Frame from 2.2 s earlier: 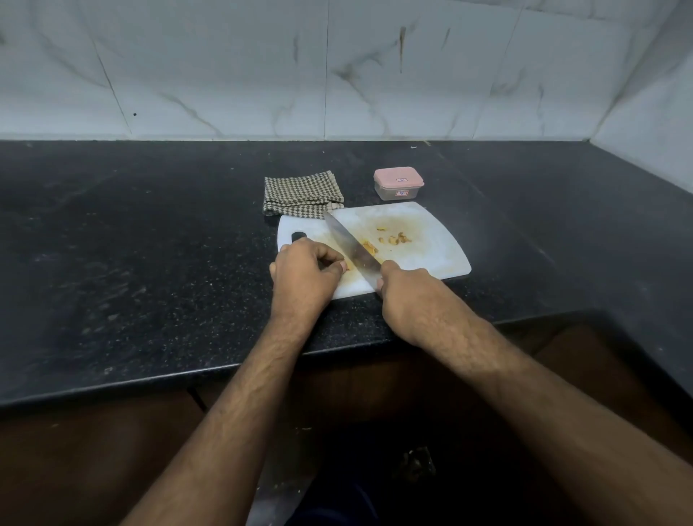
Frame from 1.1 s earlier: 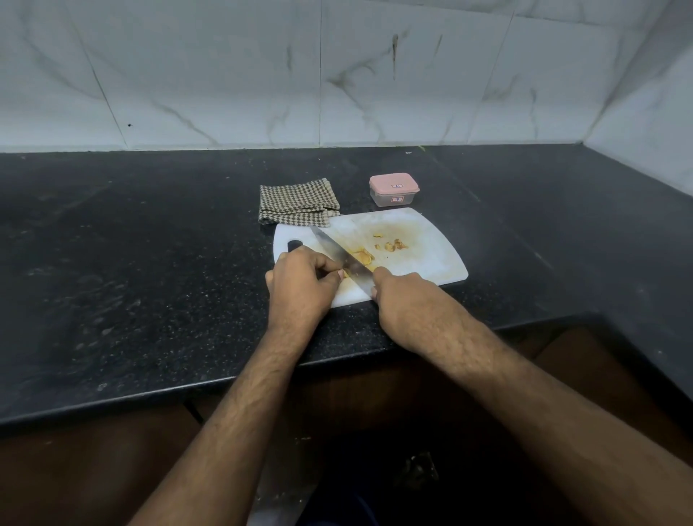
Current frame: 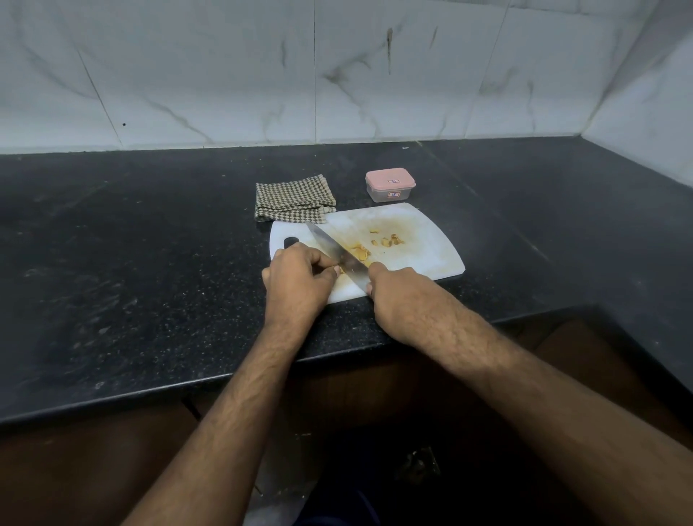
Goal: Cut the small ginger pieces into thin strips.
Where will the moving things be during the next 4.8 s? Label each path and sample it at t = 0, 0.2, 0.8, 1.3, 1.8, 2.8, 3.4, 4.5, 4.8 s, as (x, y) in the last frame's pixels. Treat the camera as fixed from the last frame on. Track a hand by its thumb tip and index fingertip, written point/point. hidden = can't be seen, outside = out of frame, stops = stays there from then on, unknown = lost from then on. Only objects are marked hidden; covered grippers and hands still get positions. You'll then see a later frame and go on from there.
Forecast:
large kitchen knife with black handle: (353, 267) (354, 266) (352, 266) (351, 266) (352, 266) (348, 266) (373, 263) (390, 240) (388, 238)
small ginger slices: (340, 271) (339, 271) (340, 270) (340, 270) (341, 270) (340, 274) (338, 267) (347, 253) (339, 248)
left hand: (338, 266)/(341, 269) (337, 267)/(339, 270) (336, 265)/(340, 268) (336, 265)/(340, 268) (335, 265)/(339, 269) (337, 268)/(341, 270) (327, 255)/(329, 259) (344, 247)/(337, 255) (333, 239)/(333, 247)
right hand: (377, 288)/(375, 281) (380, 292)/(376, 282) (381, 293)/(377, 285) (382, 292)/(377, 284) (382, 292)/(377, 284) (378, 292)/(369, 276) (384, 266)/(391, 285) (394, 242)/(393, 265) (393, 239)/(392, 262)

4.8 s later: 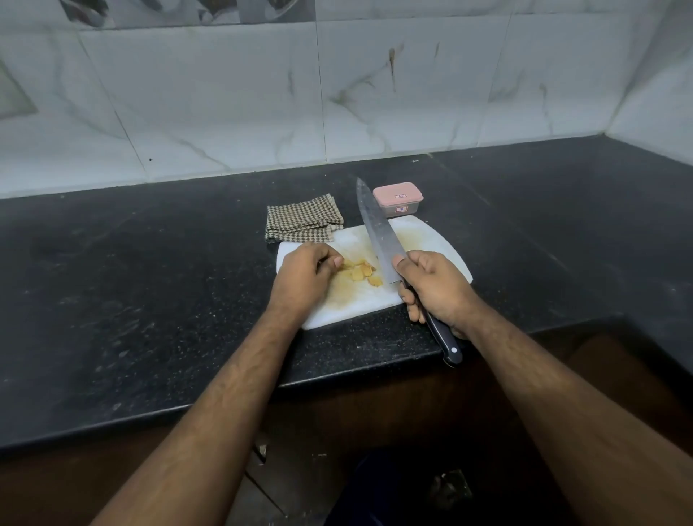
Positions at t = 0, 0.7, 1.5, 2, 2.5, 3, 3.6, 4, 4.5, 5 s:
large kitchen knife with black handle: (391, 255) (393, 256) (392, 257) (391, 258) (391, 258) (391, 257) (391, 257) (391, 256) (391, 255) (371, 269)
small ginger slices: (345, 266) (341, 272) (340, 268) (340, 269) (336, 268) (339, 270) (338, 268) (342, 271) (345, 272) (348, 291)
left hand: (338, 257)/(339, 265) (334, 258)/(337, 257) (332, 265)/(332, 264) (328, 268)/(334, 266) (326, 267)/(335, 261) (329, 272)/(338, 269) (328, 268)/(338, 260) (334, 268)/(341, 269) (341, 263)/(340, 267) (345, 292)/(348, 291)
right hand: (395, 256)/(396, 279) (397, 257)/(397, 280) (396, 258)/(396, 281) (396, 258)/(397, 283) (396, 257)/(396, 283) (396, 258)/(397, 282) (396, 258)/(397, 283) (397, 257)/(395, 281) (396, 256)/(394, 279) (388, 273)/(389, 280)

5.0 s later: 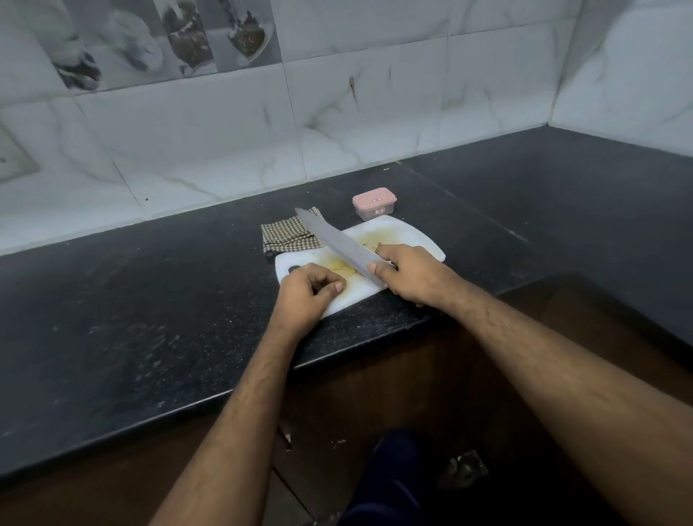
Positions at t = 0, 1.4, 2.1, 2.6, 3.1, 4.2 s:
large kitchen knife with black handle: (360, 260) (357, 279) stops
right hand: (374, 261)/(376, 268) (376, 281)/(386, 289) (375, 282)/(384, 287) (377, 282)/(386, 288) (376, 282)/(385, 286) (372, 289)/(376, 288)

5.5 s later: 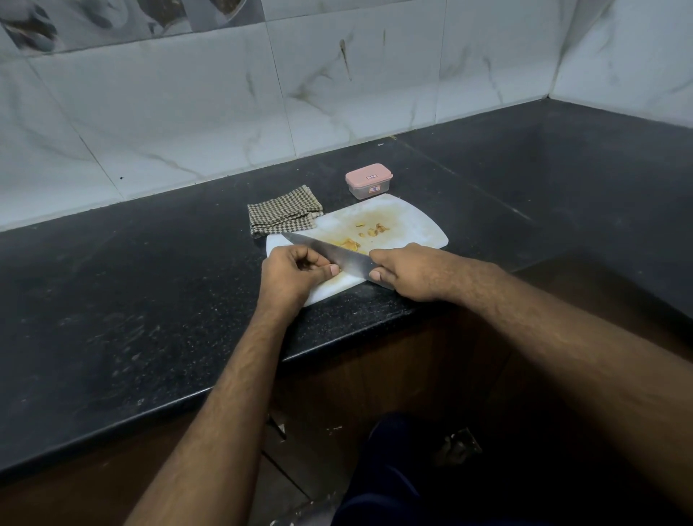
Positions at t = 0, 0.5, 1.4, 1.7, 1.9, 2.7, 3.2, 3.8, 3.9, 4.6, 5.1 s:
large kitchen knife with black handle: (353, 264) (353, 263) (361, 261) (356, 245) (366, 232) (371, 230) stops
small ginger slices: (339, 269) (338, 269) (339, 271) (338, 266) (334, 257) (327, 247) (327, 248) (327, 249) (327, 249) (330, 247) (337, 248)
left hand: (340, 270)/(331, 268) (340, 270)/(329, 267) (341, 269)/(330, 266) (339, 264)/(338, 263) (332, 254)/(332, 257) (318, 234)/(318, 234) (316, 241)/(322, 235) (317, 244)/(323, 241) (316, 243)/(323, 241) (322, 230)/(326, 228) (336, 243)/(334, 239)
right hand: (372, 271)/(382, 272) (372, 271)/(382, 274) (377, 257)/(390, 272) (366, 241)/(375, 260) (375, 233)/(374, 255) (377, 230)/(374, 251) (378, 230)/(377, 253) stops

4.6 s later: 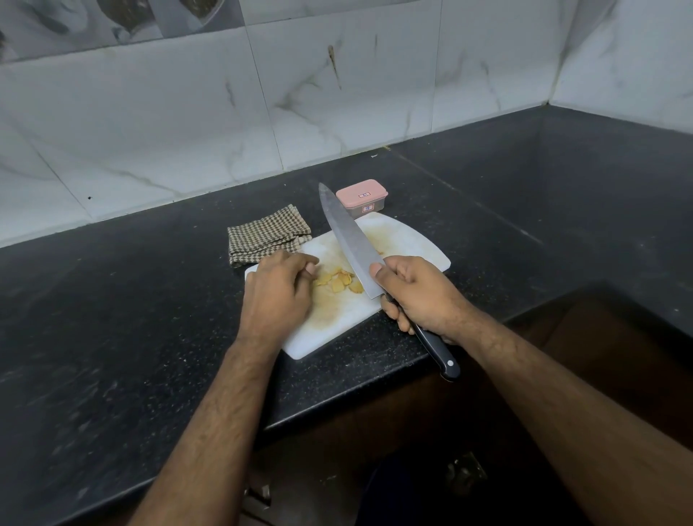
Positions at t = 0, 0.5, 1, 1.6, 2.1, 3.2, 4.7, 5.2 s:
large kitchen knife with black handle: (366, 264) (366, 263) (366, 263) (365, 266) (362, 284) (340, 296) (327, 297) (332, 295)
small ginger slices: (318, 280) (327, 281) (325, 279) (326, 285) (315, 304) (320, 304) stops
left hand: (309, 262)/(314, 257) (325, 275)/(323, 269) (318, 276)/(319, 271) (321, 279)/(322, 280) (304, 296)/(316, 296) (316, 303)/(314, 303) (316, 306)/(313, 310) (317, 308)/(315, 310)
right hand: (372, 265)/(375, 291) (373, 264)/(377, 292) (373, 263)/(379, 292) (371, 267)/(373, 290) (363, 290)/(372, 305) (365, 303)/(370, 300) (366, 314)/(349, 294) (367, 311)/(352, 294)

